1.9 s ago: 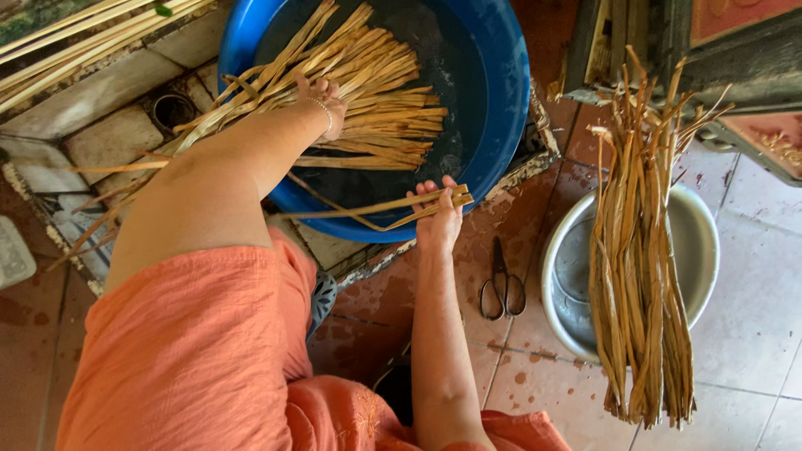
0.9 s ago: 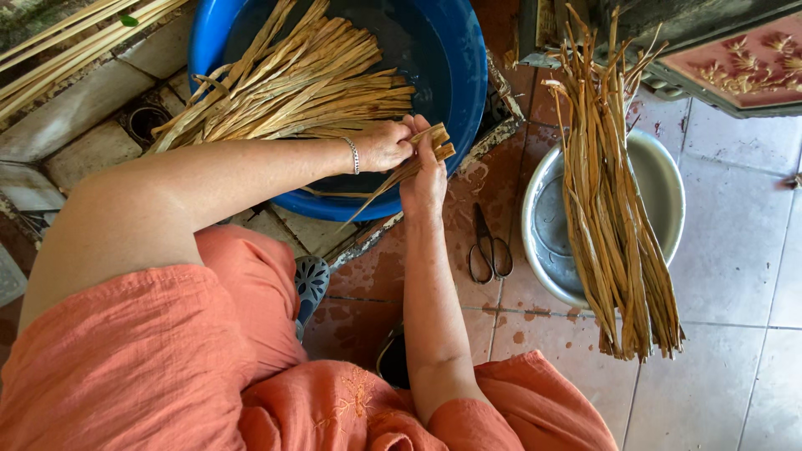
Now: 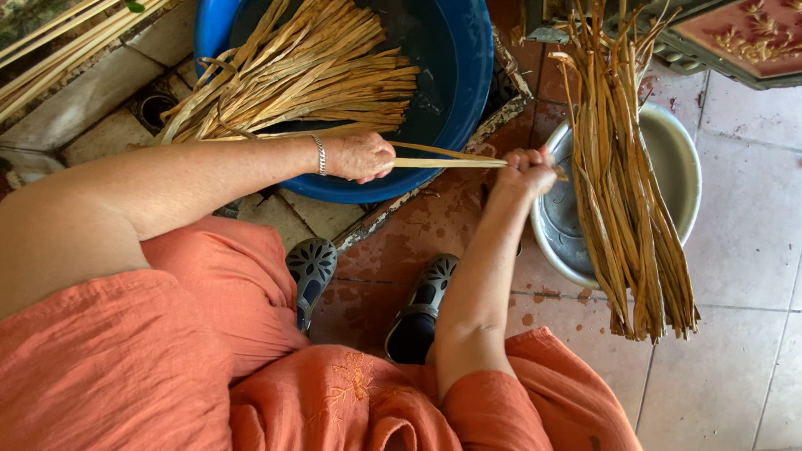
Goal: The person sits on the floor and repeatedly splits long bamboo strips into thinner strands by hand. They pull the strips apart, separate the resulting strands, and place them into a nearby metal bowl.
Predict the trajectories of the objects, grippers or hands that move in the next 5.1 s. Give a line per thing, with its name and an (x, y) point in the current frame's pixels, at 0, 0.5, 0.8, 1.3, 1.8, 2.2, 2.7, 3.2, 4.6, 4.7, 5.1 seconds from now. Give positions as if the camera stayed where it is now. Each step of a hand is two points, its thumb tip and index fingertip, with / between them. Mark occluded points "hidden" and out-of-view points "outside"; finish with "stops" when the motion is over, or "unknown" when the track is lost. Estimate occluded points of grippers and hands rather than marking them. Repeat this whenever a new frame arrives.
small bunch of tan plant strips: (451, 159) (418, 171) (403, 176) (393, 190) (391, 179) (388, 176) (392, 161) (438, 141) (401, 160) (397, 157) (390, 176)
left hand: (393, 159)/(374, 178) (287, 155)/(290, 151) (320, 150)/(320, 147) (343, 140)/(342, 134) (341, 138)/(338, 129) (395, 126)/(391, 123) (426, 124)/(417, 140) (415, 138)/(399, 159) (324, 139)/(313, 139) (333, 132)/(345, 125) (346, 135)/(352, 132)
right hand: (549, 154)/(547, 157) (505, 138)/(499, 142) (460, 143)/(451, 137) (434, 144)/(422, 143) (433, 124)/(433, 128) (417, 118)/(422, 121) (446, 115)/(430, 107) (505, 129)/(497, 125) (475, 117)/(463, 122) (456, 112)/(450, 120) (436, 136)/(425, 133)

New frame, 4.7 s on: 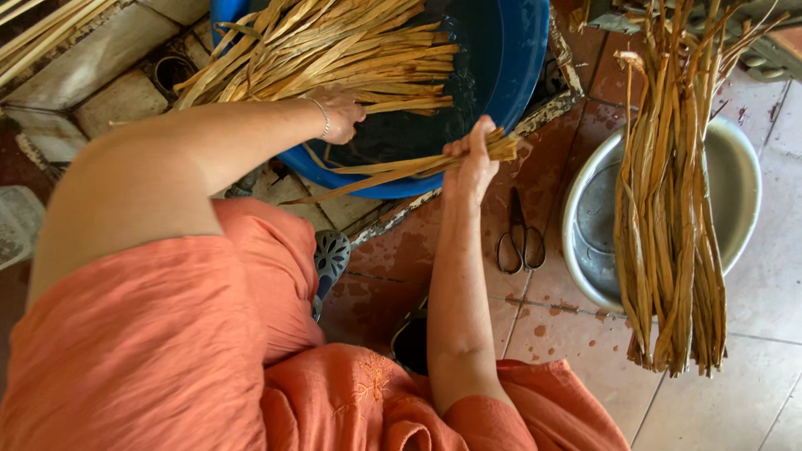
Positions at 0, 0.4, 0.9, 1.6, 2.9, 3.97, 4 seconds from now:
small bunch of tan plant strips: (416, 165) (406, 180) (409, 168) (410, 165) (466, 148) (390, 169) (389, 168)
left hand: (347, 130)/(360, 121) (361, 133)/(368, 129) (356, 143)/(362, 128) (453, 128)/(434, 145) (292, 149)/(286, 149) (368, 106)/(366, 96) (372, 111)/(368, 100)
right hand: (485, 121)/(477, 129) (458, 141)/(447, 135) (466, 117)/(464, 111) (468, 118)/(452, 103) (589, 138)/(575, 129) (433, 119)/(424, 120) (433, 119)/(421, 120)

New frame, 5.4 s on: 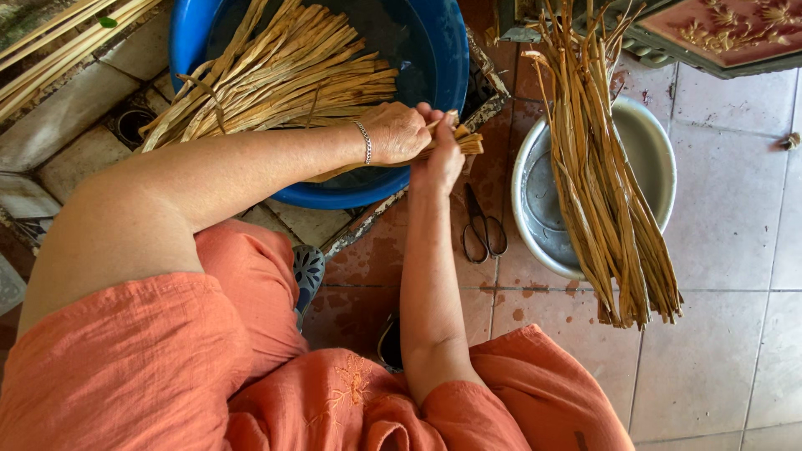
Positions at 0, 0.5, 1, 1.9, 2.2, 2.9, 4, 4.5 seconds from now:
small bunch of tan plant strips: (401, 158) (439, 151) (447, 150) (347, 183) (356, 188) (377, 169) (422, 144) (441, 147)
left hand: (419, 142)/(400, 144) (396, 173)/(377, 170) (323, 185)/(310, 188) (256, 105)/(258, 81) (278, 83)/(283, 70) (368, 150)/(370, 143) (407, 147)/(389, 166) (366, 162)/(351, 178)
right hand: (449, 116)/(433, 113) (524, 140)/(514, 136) (563, 159)/(555, 153) (366, 155)/(360, 155) (390, 149)/(387, 151) (413, 123)/(412, 116) (485, 125)/(479, 126) (543, 146)/(539, 143)

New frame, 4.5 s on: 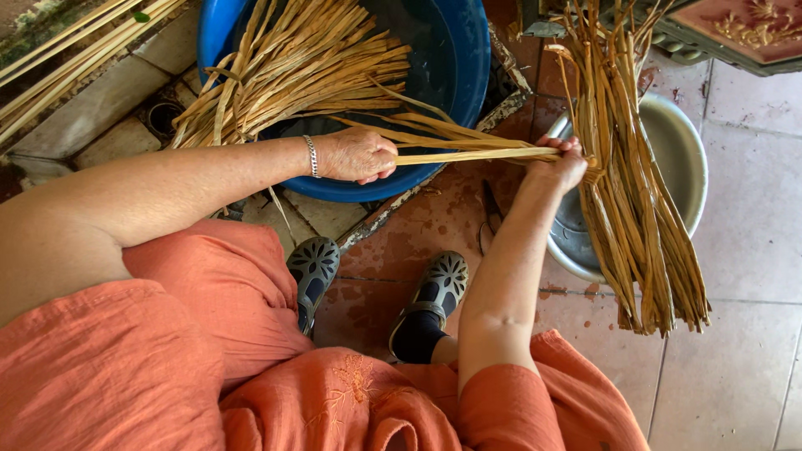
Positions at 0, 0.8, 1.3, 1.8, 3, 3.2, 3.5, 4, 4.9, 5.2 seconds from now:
small bunch of tan plant strips: (470, 147) (443, 131) (373, 162) (376, 172) (404, 155) (406, 156) (450, 148) (465, 145) (489, 129) (456, 113)
left hand: (393, 162)/(376, 178) (281, 139)/(282, 129) (281, 100)/(283, 83) (287, 107)/(284, 94) (431, 118)/(430, 123) (437, 122)/(438, 128) (438, 139)/(420, 157) (403, 147)/(388, 164) (297, 153)/(302, 150) (308, 130)/(317, 114)
right hand: (580, 147)/(576, 144) (518, 101)/(501, 102) (370, 148)/(366, 145) (398, 135)/(396, 135) (441, 114)/(428, 106) (453, 114)/(441, 110) (508, 123)/(495, 122) (555, 131)/(544, 127) (613, 126)/(601, 121) (515, 95)/(510, 96)

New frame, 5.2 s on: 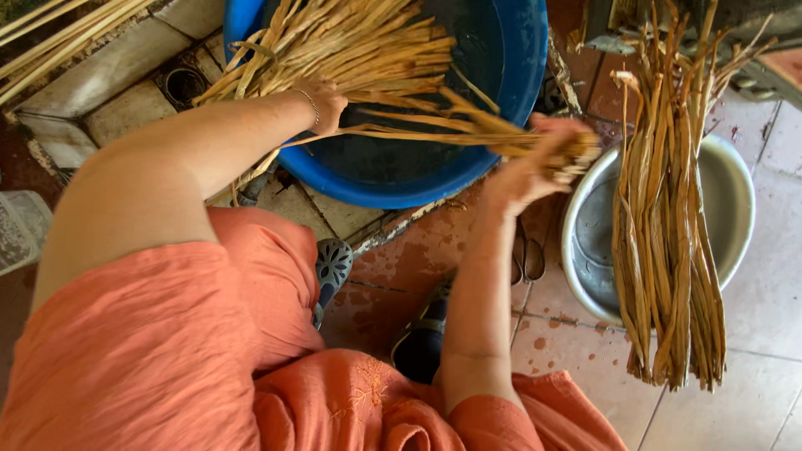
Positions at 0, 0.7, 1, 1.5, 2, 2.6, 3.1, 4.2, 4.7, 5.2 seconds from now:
small bunch of tan plant strips: (495, 135) (429, 170) (426, 167) (424, 164) (430, 168) (488, 152) (513, 153) (579, 99) (682, 20) (469, 113)
left hand: (329, 127)/(339, 109) (341, 149)/(322, 140) (331, 120)/(324, 119) (365, 108)/(371, 108) (455, 129)/(460, 133) (462, 149)/(439, 159) (440, 149)/(418, 169) (438, 169)/(484, 31) (435, 82)/(433, 72) (365, 129)/(339, 103)
right hand: (565, 126)/(557, 124) (477, 135)/(477, 129) (481, 134)/(472, 130) (474, 124)/(475, 112) (472, 129)/(464, 117) (578, 140)/(566, 135) (635, 143)/(627, 138) (798, 36)/(751, 23) outside (580, 55)/(590, 65)

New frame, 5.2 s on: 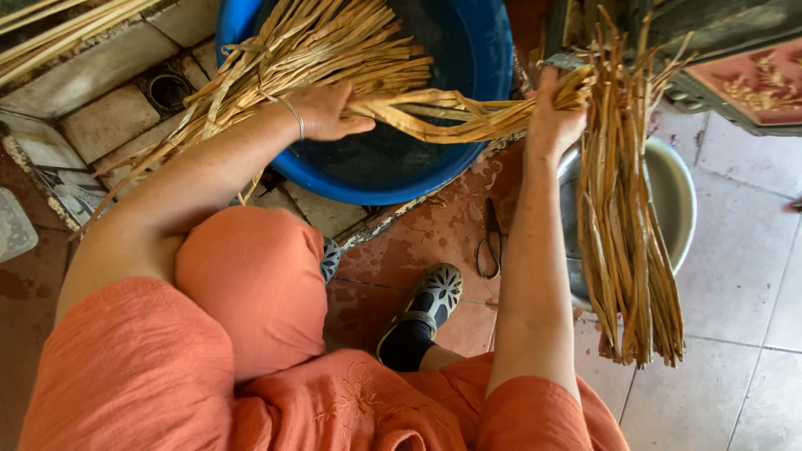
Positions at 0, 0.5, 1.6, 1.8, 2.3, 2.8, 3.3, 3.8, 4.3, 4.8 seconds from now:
small bunch of tan plant strips: (457, 118) (379, 162) (411, 144) (445, 113) (502, 81) (562, 89) (620, 111) (615, 102) (608, 124) (608, 178)
left hand: (364, 129)/(339, 107) (307, 156)/(308, 158) (330, 163)/(326, 158) (390, 165)/(399, 97) (509, 117)/(501, 107) (571, 122)/(570, 107) (642, 137)/(639, 113) (627, 133)/(624, 126) (587, 170)/(577, 160) (492, 144)/(488, 130)
right hand: (551, 71)/(558, 80) (409, 128)/(425, 128) (458, 95)/(463, 102) (472, 69)/(477, 71) (655, 23)/outside (718, 30)/outside (688, 94)/(731, 89) (711, 119)/(739, 80) (719, 83)/(709, 89) (773, 227)/(755, 230)

